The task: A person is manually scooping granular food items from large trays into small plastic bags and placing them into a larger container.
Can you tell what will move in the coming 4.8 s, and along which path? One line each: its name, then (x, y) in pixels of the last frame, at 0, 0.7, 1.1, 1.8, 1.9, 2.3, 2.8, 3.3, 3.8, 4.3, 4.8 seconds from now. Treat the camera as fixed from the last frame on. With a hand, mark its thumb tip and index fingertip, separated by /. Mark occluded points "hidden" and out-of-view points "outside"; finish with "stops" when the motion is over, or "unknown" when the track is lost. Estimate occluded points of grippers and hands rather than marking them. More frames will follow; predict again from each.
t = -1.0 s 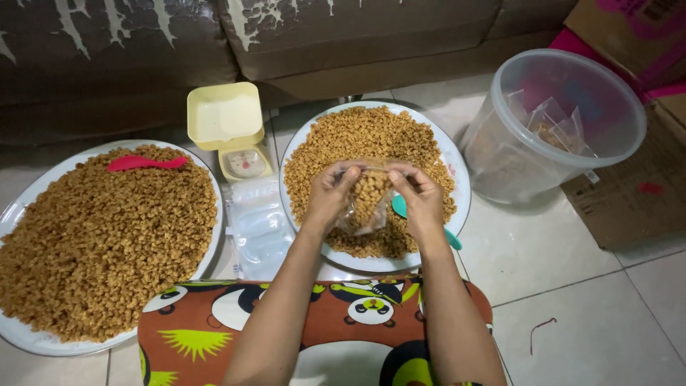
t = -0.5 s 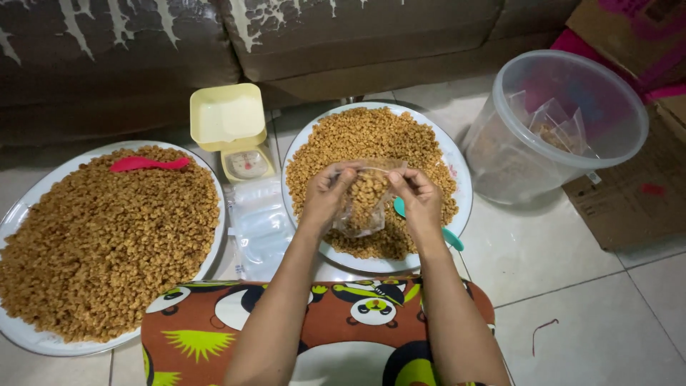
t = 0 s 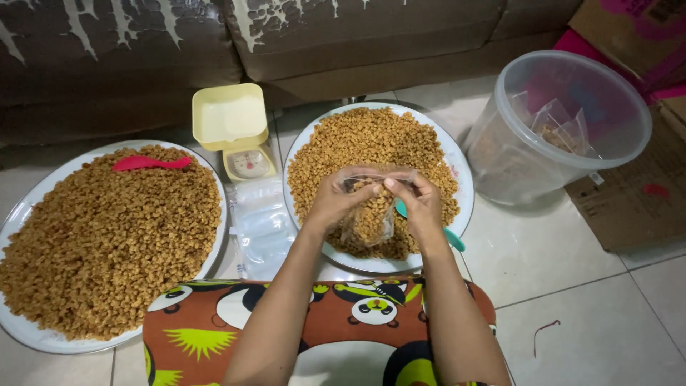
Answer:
left hand: (381, 193)/(376, 175) (376, 181)/(373, 175) (364, 171)/(368, 172) (354, 173)/(358, 179) (358, 173)/(363, 180) (378, 184)/(375, 182) (382, 187)/(379, 182) (359, 173)/(368, 175) (352, 167)/(350, 172) (381, 180)/(376, 175) (356, 176)/(356, 178)
right hand: (386, 182)/(388, 174) (382, 184)/(387, 178) (393, 174)/(394, 167) (380, 184)/(384, 177) (385, 185)/(388, 179) (378, 187)/(383, 181) (374, 189)/(380, 183) (391, 179)/(394, 174) (407, 173)/(405, 172) (386, 183)/(390, 175) (385, 181)/(384, 176)

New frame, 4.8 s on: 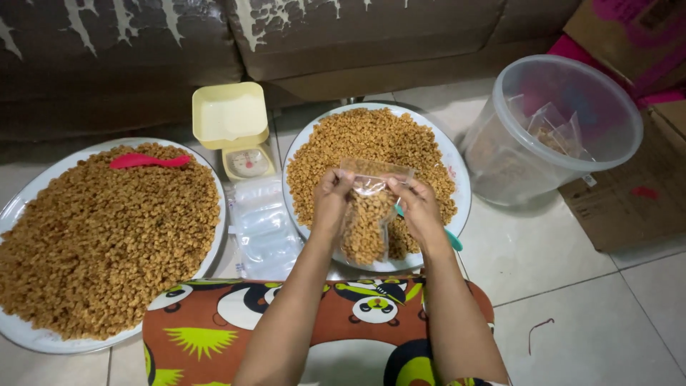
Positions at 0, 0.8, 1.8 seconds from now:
small clear plastic bag of golden granules: (369, 216) (385, 219) (588, 63)
left hand: (356, 174)/(356, 177) (372, 177)/(377, 185) (350, 162)/(356, 167)
right hand: (384, 180)/(383, 175) (386, 197)/(393, 187) (628, 54)/(628, 44)

